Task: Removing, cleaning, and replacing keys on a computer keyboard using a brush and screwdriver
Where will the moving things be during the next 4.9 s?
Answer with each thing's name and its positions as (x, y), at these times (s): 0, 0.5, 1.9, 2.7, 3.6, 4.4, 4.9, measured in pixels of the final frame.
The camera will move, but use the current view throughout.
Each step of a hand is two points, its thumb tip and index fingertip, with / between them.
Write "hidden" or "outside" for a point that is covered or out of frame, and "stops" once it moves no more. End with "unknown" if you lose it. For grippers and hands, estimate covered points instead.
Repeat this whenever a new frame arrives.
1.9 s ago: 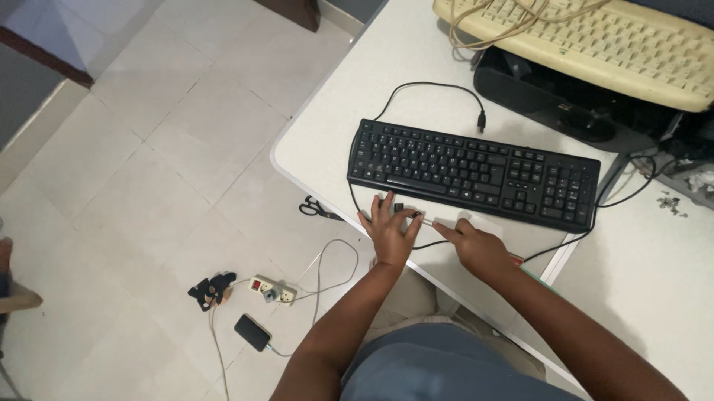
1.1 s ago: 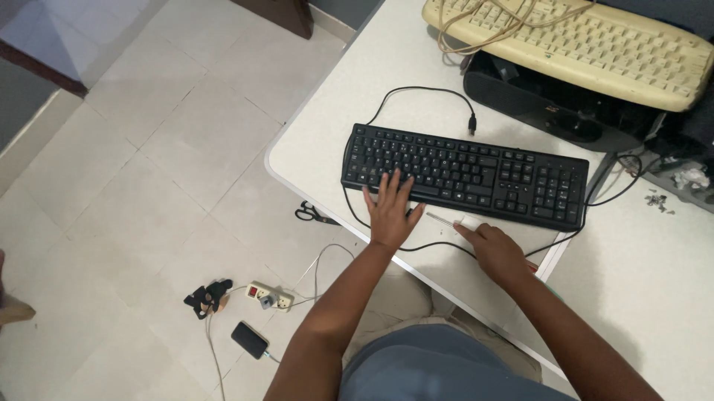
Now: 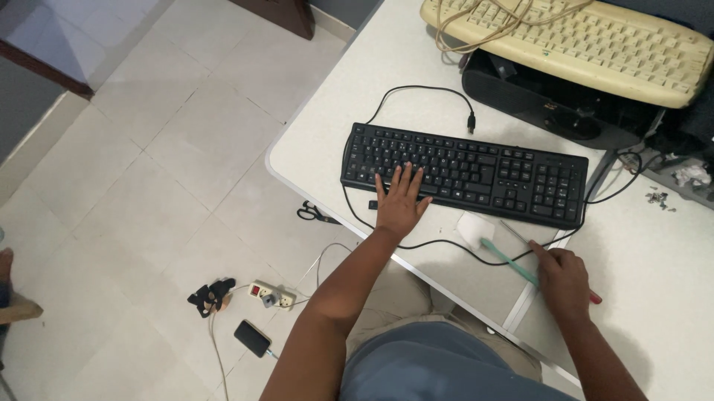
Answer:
left hand: (431, 197)/(421, 169) (420, 195)/(412, 171) (357, 174)/(359, 157) (350, 163)/(354, 165) (348, 166)/(354, 161) (354, 169)/(354, 162) (364, 170)/(353, 163)

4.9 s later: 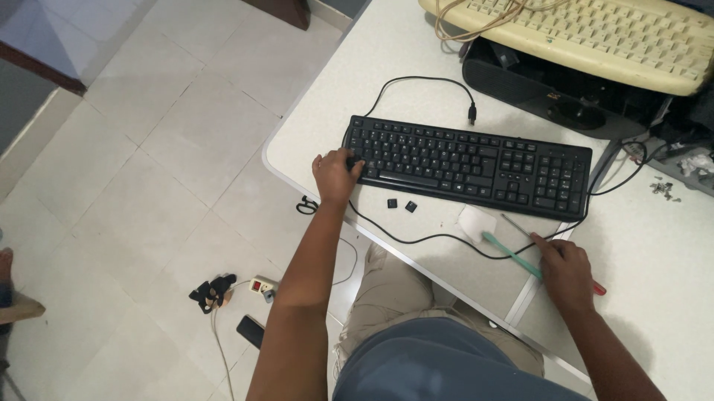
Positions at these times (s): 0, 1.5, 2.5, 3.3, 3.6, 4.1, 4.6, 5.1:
black keycap: (392, 203) (392, 203) (393, 205) (317, 142) stops
black keycap: (353, 162) (312, 147) (297, 138) stops
left hand: (362, 163)/(352, 157) (315, 154)/(310, 140) (393, 211)/(395, 197) (310, 146)/(318, 136) (310, 141)/(317, 129) (406, 217)/(415, 203) (386, 203)/(392, 191) (322, 136)/(329, 126)

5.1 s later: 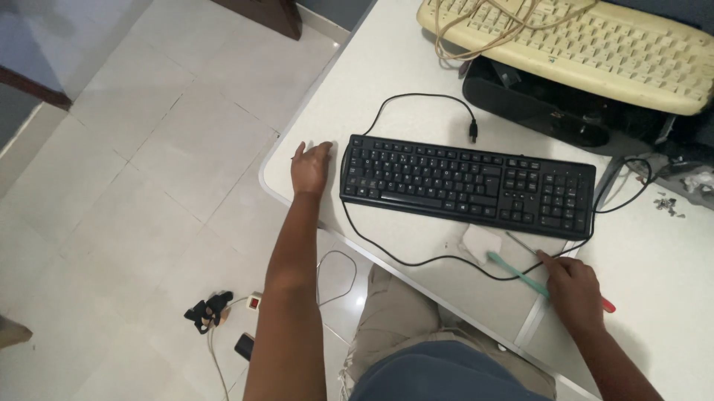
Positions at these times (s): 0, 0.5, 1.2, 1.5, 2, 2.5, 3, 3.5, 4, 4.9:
red-handled screwdriver: (560, 271) (560, 268) (559, 269) (559, 270) (557, 269) (553, 273) (415, 212) (407, 218) (407, 211) (412, 198)
left hand: (322, 153)/(328, 143) (325, 161)/(330, 150) (296, 156)/(297, 147) (297, 159)/(297, 151) (331, 166)/(332, 156) (345, 176)/(345, 165) (348, 180)/(348, 168) stops
right hand: (551, 274)/(540, 249) (553, 274)/(541, 247) (553, 275)/(542, 247) (553, 274)/(541, 248) (555, 276)/(541, 247) (550, 279)/(538, 251) (398, 208)/(402, 207) (390, 216)/(380, 199) (394, 211)/(380, 194) (396, 200)/(383, 193)

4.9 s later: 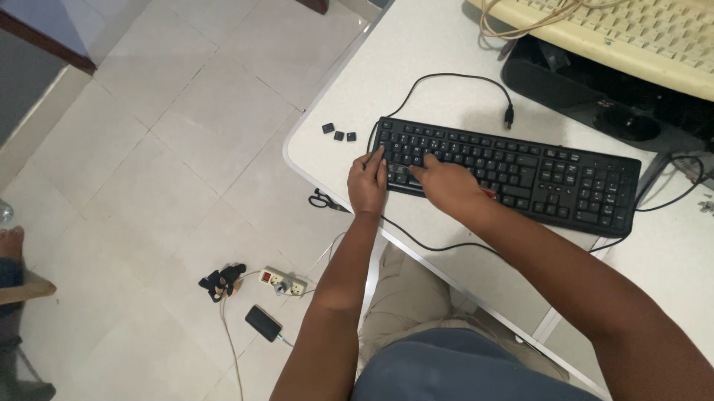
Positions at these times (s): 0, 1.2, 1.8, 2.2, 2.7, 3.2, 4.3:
red-handled screwdriver: (447, 182) (438, 154) (440, 183) (425, 188) (423, 155) (449, 157) (445, 164)
right hand: (431, 182)/(416, 175) (422, 157)/(421, 160) (424, 181)/(414, 174) (414, 186)/(396, 169) (407, 161)/(395, 157) (428, 160)/(423, 160) (418, 164)/(410, 156)

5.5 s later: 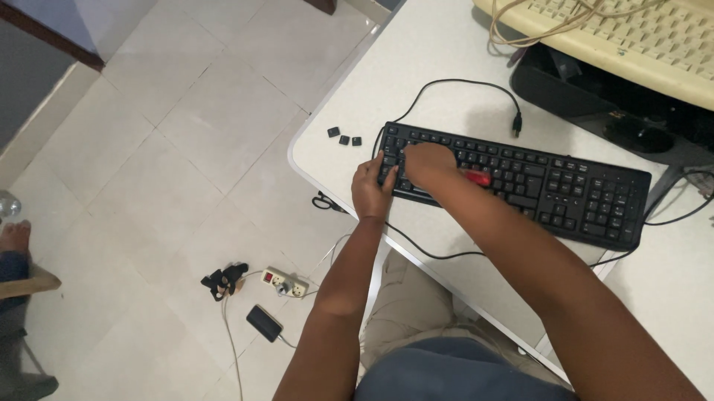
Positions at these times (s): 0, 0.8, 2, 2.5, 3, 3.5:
red-handled screwdriver: (442, 166) (456, 167) (423, 150) (456, 179) (457, 213) (511, 267)
left hand: (396, 169)/(382, 152) (383, 165)/(383, 153) (381, 168)/(384, 159) (393, 167)/(385, 155) (397, 169)/(387, 153) (391, 161)/(382, 154)
right hand: (411, 165)/(410, 159) (425, 163)/(424, 164) (410, 161)/(413, 167) (431, 174)/(426, 173) (435, 205)/(429, 195) (489, 254)/(482, 239)

